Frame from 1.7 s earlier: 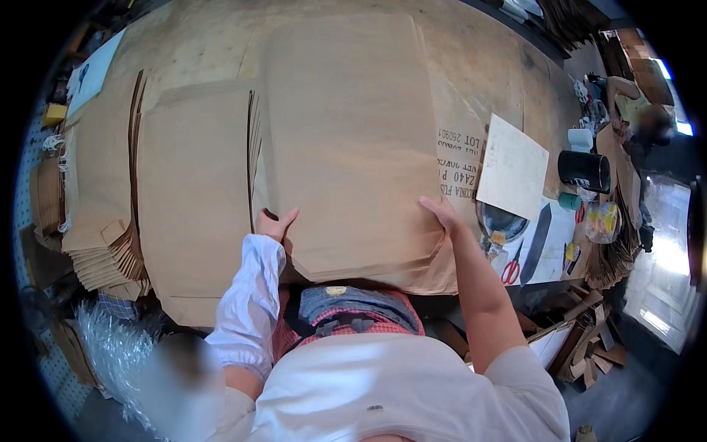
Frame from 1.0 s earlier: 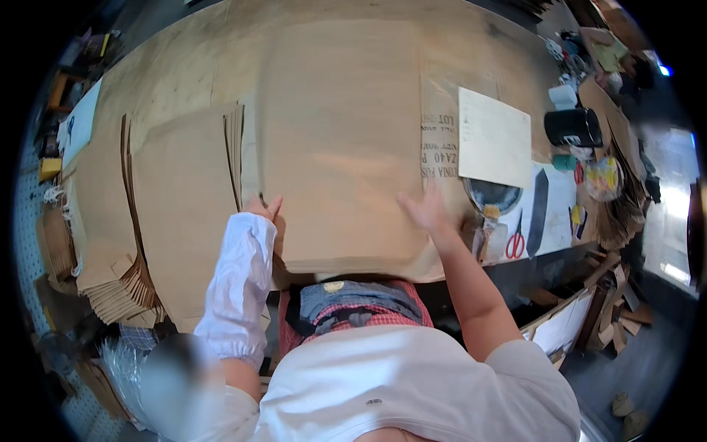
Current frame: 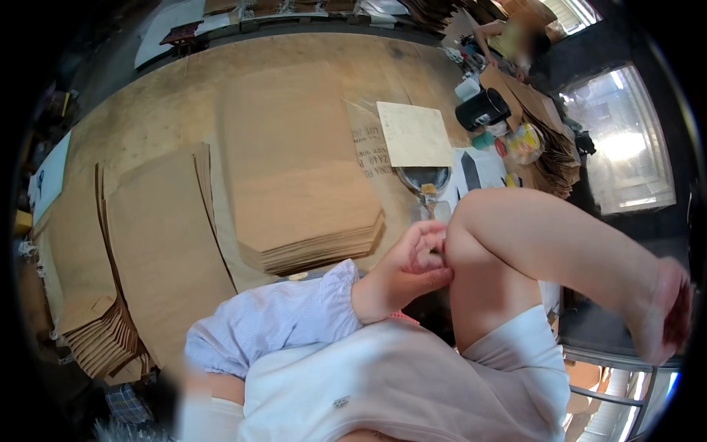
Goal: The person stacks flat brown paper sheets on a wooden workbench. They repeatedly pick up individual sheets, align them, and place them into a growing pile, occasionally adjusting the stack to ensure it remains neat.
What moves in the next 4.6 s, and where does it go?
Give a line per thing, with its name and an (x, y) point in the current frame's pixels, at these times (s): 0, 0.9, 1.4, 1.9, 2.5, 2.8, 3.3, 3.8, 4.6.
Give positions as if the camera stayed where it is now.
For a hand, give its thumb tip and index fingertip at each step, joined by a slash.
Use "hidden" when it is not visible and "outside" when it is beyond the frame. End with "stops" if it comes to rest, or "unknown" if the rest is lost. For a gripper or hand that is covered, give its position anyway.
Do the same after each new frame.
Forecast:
left hand: (449, 278)/(450, 253) (452, 280)/(453, 252) (453, 288)/(454, 266) (377, 217)/(372, 218) (330, 192)/(363, 192) (303, 186)/(373, 173) (303, 210)/(383, 197) (266, 188)/(358, 169) (247, 182)/(335, 151)

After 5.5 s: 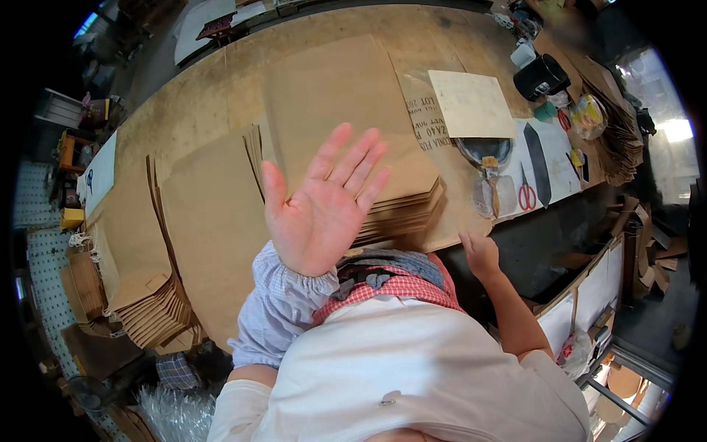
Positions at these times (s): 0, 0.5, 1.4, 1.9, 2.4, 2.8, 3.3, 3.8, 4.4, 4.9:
right hand: (463, 239)/(469, 242) (459, 232)/(466, 238) (434, 164)/(356, 167) (432, 170)/(344, 178) (413, 180)/(340, 204) (407, 181)/(341, 200) (394, 186)/(339, 202) (392, 182)/(333, 202) (392, 181)/(325, 206) (413, 164)/(370, 183)

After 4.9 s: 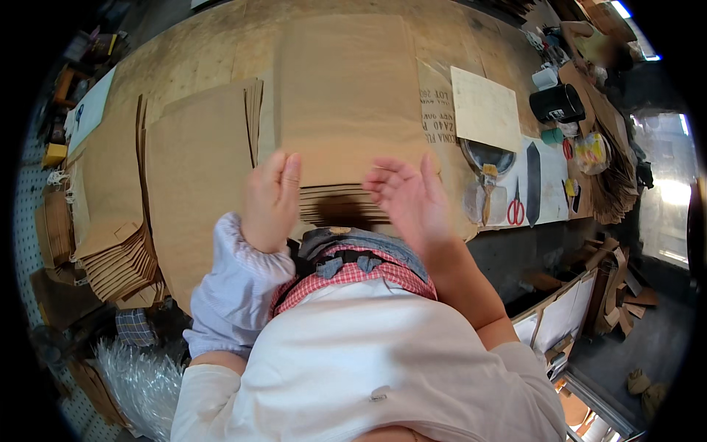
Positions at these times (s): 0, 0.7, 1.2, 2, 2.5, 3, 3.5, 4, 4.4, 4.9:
left hand: (301, 173)/(295, 183) (323, 190)/(311, 164) (303, 186)/(295, 165) (280, 156)/(287, 155) (287, 182)/(289, 188) (279, 155)/(282, 158) (279, 155)/(278, 156) (279, 147)/(280, 153) (294, 181)/(293, 187) (283, 150)/(285, 154)
right hand: (431, 155)/(381, 163) (392, 184)/(403, 157) (383, 186)/(389, 160) (373, 165)/(369, 163) (429, 183)/(433, 180) (450, 161)/(450, 161) (390, 173)/(378, 147) (381, 148)/(381, 146) (420, 178)/(425, 171) (463, 157)/(460, 155)

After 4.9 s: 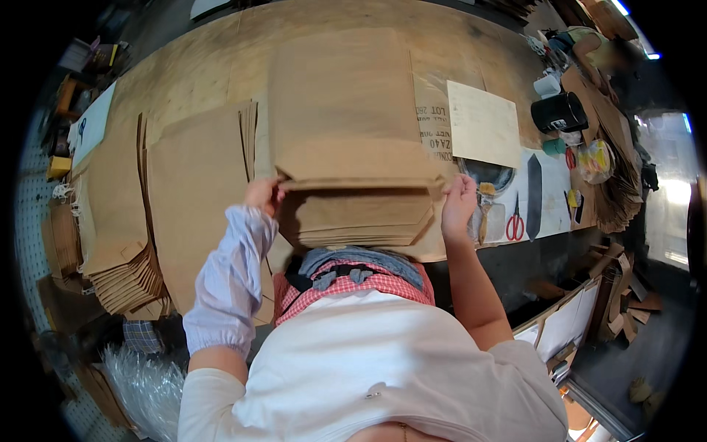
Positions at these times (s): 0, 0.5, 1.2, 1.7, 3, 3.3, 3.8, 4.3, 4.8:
left hand: (278, 177)/(279, 180) (276, 182)/(275, 189) (270, 154)/(276, 156) (278, 188)/(283, 196) (265, 188)/(265, 193) (287, 213)/(287, 215) (267, 141)/(273, 146) (287, 211)/(288, 218) (267, 152)/(275, 152)
right hand: (456, 180)/(453, 178) (386, 181)/(381, 178) (382, 231)/(382, 209) (383, 190)/(389, 185) (382, 193)/(388, 193) (413, 215)/(419, 209) (375, 231)/(367, 199) (409, 208)/(414, 201) (373, 240)/(360, 202)

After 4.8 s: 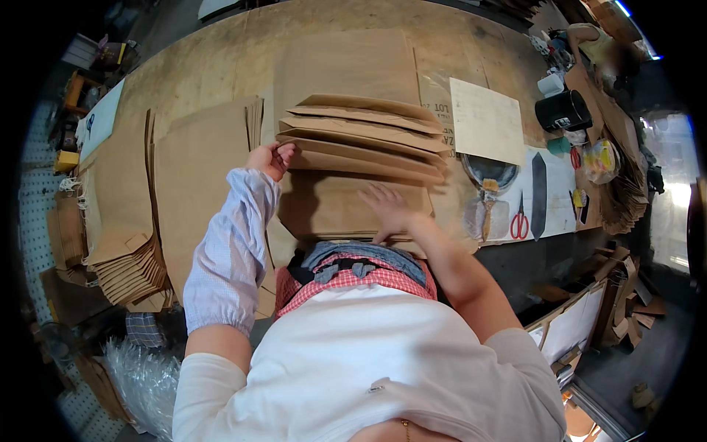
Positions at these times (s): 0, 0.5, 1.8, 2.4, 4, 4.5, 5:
left hand: (274, 144)/(281, 144) (291, 201)/(292, 208) (282, 193)/(282, 190) (288, 200)/(286, 207) (273, 161)/(275, 167) (280, 185)/(284, 189) (273, 169)/(273, 176)
right hand: (377, 234)/(364, 196) (411, 207)/(422, 202) (380, 233)/(361, 195) (417, 212)/(428, 208) (381, 201)/(376, 192) (426, 227)/(432, 222) (385, 198)/(382, 191)

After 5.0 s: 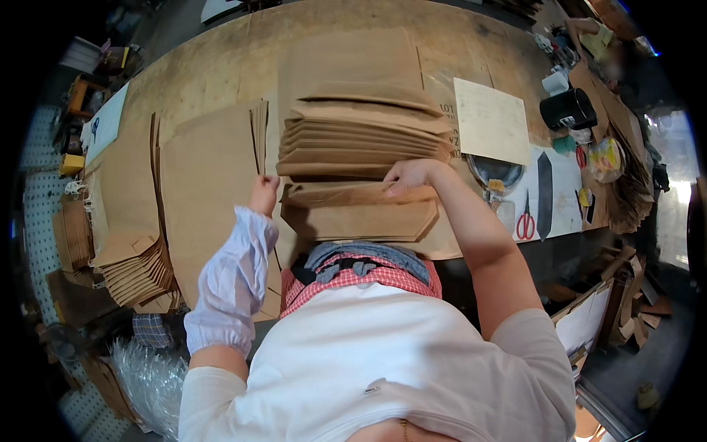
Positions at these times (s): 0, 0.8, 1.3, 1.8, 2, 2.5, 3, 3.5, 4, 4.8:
left hand: (278, 173)/(278, 179) (281, 151)/(288, 154) (291, 205)/(293, 210) (278, 150)/(284, 151) (282, 182)/(284, 188) (289, 182)/(295, 183) (283, 180)/(286, 186) (288, 186)/(292, 188) (284, 184)/(284, 192) (284, 149)/(292, 148)
right hand: (390, 199)/(386, 193) (385, 226)/(376, 199) (413, 213)/(420, 206) (384, 224)/(373, 197) (393, 200)/(389, 195) (421, 231)/(429, 223) (395, 205)/(387, 196) (429, 228)/(434, 216) (394, 205)/(385, 198) (380, 228)/(371, 203)

